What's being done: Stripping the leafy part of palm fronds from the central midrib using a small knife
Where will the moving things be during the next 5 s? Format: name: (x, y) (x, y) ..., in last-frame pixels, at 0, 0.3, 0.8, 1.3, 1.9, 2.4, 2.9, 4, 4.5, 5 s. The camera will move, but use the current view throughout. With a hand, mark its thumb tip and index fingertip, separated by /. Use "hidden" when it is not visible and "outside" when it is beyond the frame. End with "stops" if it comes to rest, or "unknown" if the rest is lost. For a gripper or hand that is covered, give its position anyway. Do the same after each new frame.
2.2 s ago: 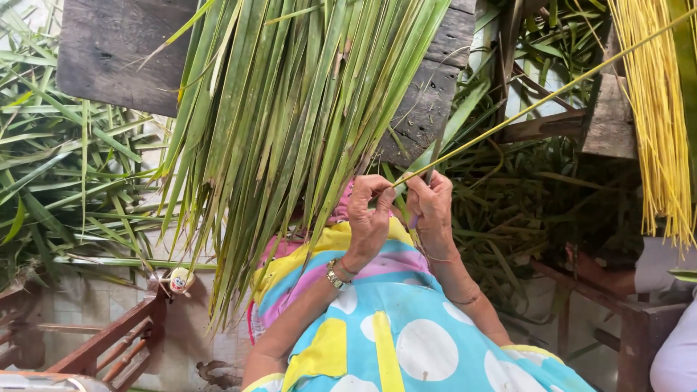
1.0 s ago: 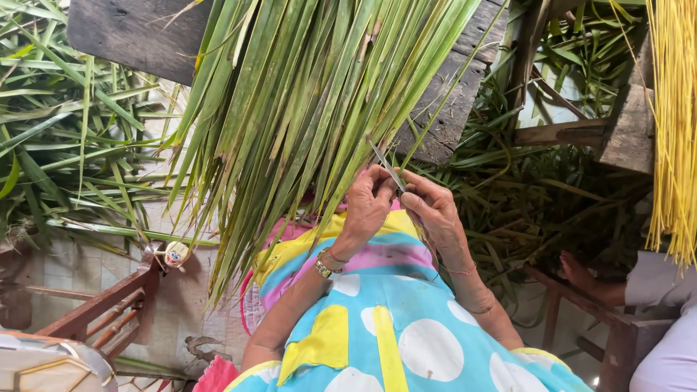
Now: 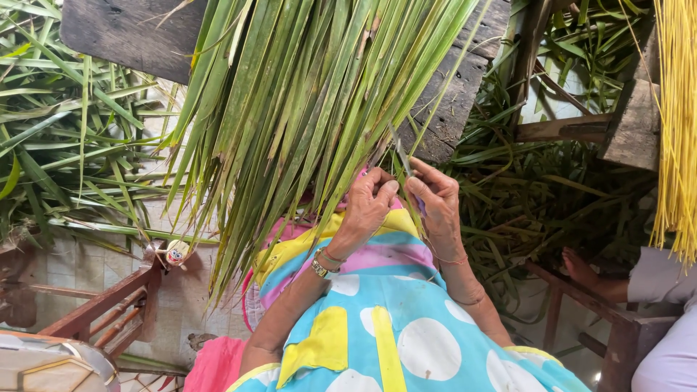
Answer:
small knife with purple handle: (408, 170) (434, 163) (447, 161) (453, 160) (458, 158) (469, 157) (506, 154) (400, 170) (402, 170) (412, 175)
thin yellow-green palm midrib: (446, 87) (457, 96) (474, 101) (463, 117) (434, 144) (401, 163) (365, 192) (538, 78) (509, 75) (495, 70)
left hand: (394, 181)/(397, 188) (392, 193)/(394, 199) (368, 207)/(371, 213) (341, 225)/(343, 232) (309, 241)/(312, 247) (265, 243)/(268, 247) (227, 240)/(230, 242) (400, 178)/(410, 168) (400, 175)/(407, 183) (397, 180)/(401, 188)
right hand: (409, 182)/(412, 159) (432, 157)/(432, 135) (447, 148)/(447, 129) (453, 142)/(454, 124) (461, 140)/(461, 123) (476, 137)/(478, 121) (528, 132)/(536, 118) (406, 191)/(406, 163) (404, 189)/(407, 163) (408, 182)/(410, 157)

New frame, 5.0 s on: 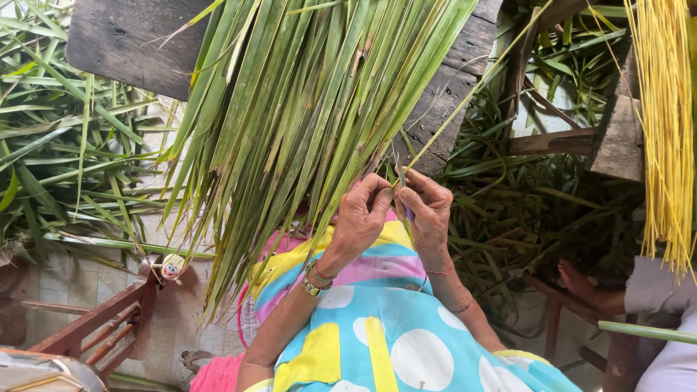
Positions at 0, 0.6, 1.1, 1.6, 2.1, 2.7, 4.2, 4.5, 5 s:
small knife with purple handle: (404, 185) (423, 172) (407, 178) (397, 180) (417, 179) (404, 190) (470, 166) (463, 175) (416, 184)
thin yellow-green palm midrib: (479, 85) (466, 105) (471, 94) (465, 95) (450, 118) (415, 161) (363, 215) (375, 170) (142, 215)
left hand: (389, 189)/(393, 197) (372, 212)/(376, 220) (382, 184)/(389, 187) (380, 181)/(387, 190) (358, 213)/(364, 219) (388, 185)/(392, 188) (343, 228)/(346, 234) (315, 200)/(322, 208) (214, 196)/(194, 195)
right hand: (400, 191)/(401, 167) (423, 168)/(423, 150) (406, 173)/(405, 158) (396, 185)/(396, 167) (418, 168)/(415, 154) (403, 183)/(401, 171) (491, 148)/(484, 136) (473, 150)/(469, 139) (415, 191)/(407, 172)

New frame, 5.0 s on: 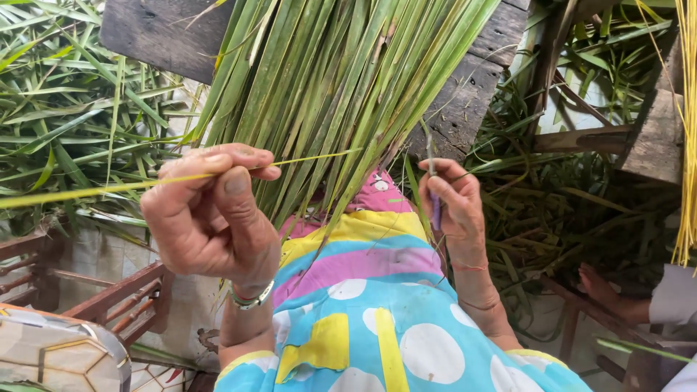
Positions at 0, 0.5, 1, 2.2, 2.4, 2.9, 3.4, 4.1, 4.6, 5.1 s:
small knife with purple handle: (432, 176) (424, 186) (421, 183) (504, 166) (446, 183) (423, 188) (442, 176) (466, 172) (469, 183) (456, 177)
thin yellow-green palm midrib: (163, 182) (240, 192) (301, 215) (303, 264) (322, 236) (330, 239) (325, 251) (311, 230) (118, 203) (33, 332)
left hand: (232, 168)/(213, 166) (279, 183)/(281, 182) (388, 182)/(388, 162) (383, 195)/(387, 202) (395, 183)/(398, 188) (402, 186)/(407, 186) (403, 195)/(406, 199) (352, 198)/(357, 201) (143, 223)/(145, 218) outside/(13, 317)
right hand: (431, 183)/(424, 164) (430, 159)/(424, 144) (417, 172)/(415, 158) (511, 143)/(513, 133) (442, 176)/(443, 160) (418, 184)/(414, 165) (440, 169)/(436, 153) (464, 156)/(460, 146) (469, 153)/(468, 140) (454, 147)/(454, 136)

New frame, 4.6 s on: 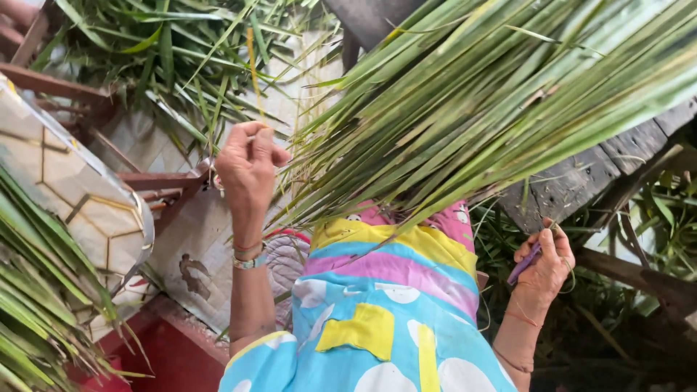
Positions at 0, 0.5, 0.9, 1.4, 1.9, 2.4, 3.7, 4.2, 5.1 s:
small knife with purple handle: (530, 256) (522, 245) (523, 248) (574, 238) (577, 274) (555, 270) (573, 258) (624, 268) (642, 282)
thin yellow-green palm midrib: (259, 103) (150, 173) hidden hidden hidden hidden hidden hidden hidden
green palm leaflet with midrib: hidden hidden hidden hidden hidden hidden (650, 174) (670, 306) (659, 391)
left hand: (268, 132)/(269, 130) (102, 148)/(138, 150) (223, 124)/(225, 119) (258, 129)/(256, 119) (407, 154)/(414, 149) (476, 189)/(478, 191) (521, 271)/(517, 273) (537, 351)/(533, 342) (551, 292)/(558, 288)
right hand: (548, 231)/(550, 220) (538, 219)/(540, 210) (536, 224)/(537, 216) (569, 241)/(583, 238) (570, 268)/(582, 272) (548, 270)/(557, 269) (553, 251)/(598, 250) (630, 242)/(620, 249) outside

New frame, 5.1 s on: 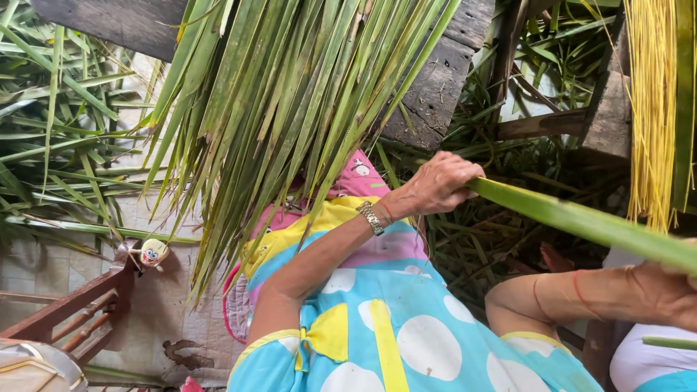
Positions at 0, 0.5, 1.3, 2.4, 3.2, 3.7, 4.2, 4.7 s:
small knife with purple handle: (528, 146) (531, 159) (538, 90) (398, 175) (390, 172) (387, 168) (400, 105) (417, 82)
green palm leaflet with midrib: (594, 225) (589, 82) (526, 69) (407, 55) (398, 55) (406, 53) (410, 62) (412, 77)
left hand: (475, 191)/(478, 185) (500, 143)/(500, 127) (385, 175)/(377, 172) (353, 163)/(349, 150) (345, 160)/(345, 161) (341, 157)/(341, 156) (349, 164)/(351, 165) (322, 161)/(324, 157)
right hand: outside/(696, 262) (515, 169)/(517, 127) (555, 52)/(534, 49) (398, 186)/(398, 168) (389, 181)/(390, 165) (384, 176)/(386, 157) (401, 112)/(407, 95) (418, 90)/(426, 77)

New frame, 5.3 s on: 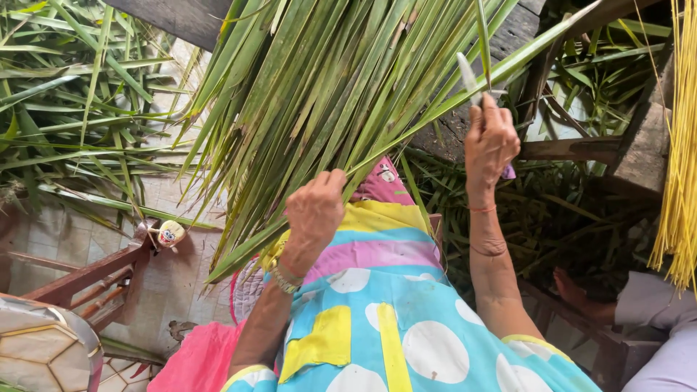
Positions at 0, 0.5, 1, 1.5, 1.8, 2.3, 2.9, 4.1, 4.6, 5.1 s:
small knife with purple handle: (478, 100) (572, 106) (464, 184) (406, 185) (435, 169) (471, 165) (499, 174) (480, 190) (413, 186) (413, 180)
green palm leaflet with midrib: (436, 113) (432, 125) (435, 76) (470, 61) (467, 71) (493, 90) (456, 78) (469, 106) (465, 97) (457, 96)
curled green leaf strip: hidden hidden hidden (500, 57) (518, 102) (511, 128) (504, 154) hidden hidden hidden
left hand: (333, 181)/(339, 182) (277, 178)/(280, 176) (369, 159)/(369, 153) (426, 126)/(418, 121) (427, 149)/(422, 144) (433, 168)/(434, 171) (400, 159)/(405, 159) (402, 175)/(408, 175) stops
right hand: (479, 104)/(487, 95) (571, 114)/(582, 107) (455, 163)/(450, 173) (388, 184)/(389, 196) (421, 156)/(423, 168) (459, 152)/(459, 164) (486, 183)/(484, 183) (482, 197)/(476, 187) (419, 194)/(418, 174) (417, 190)/(417, 172)

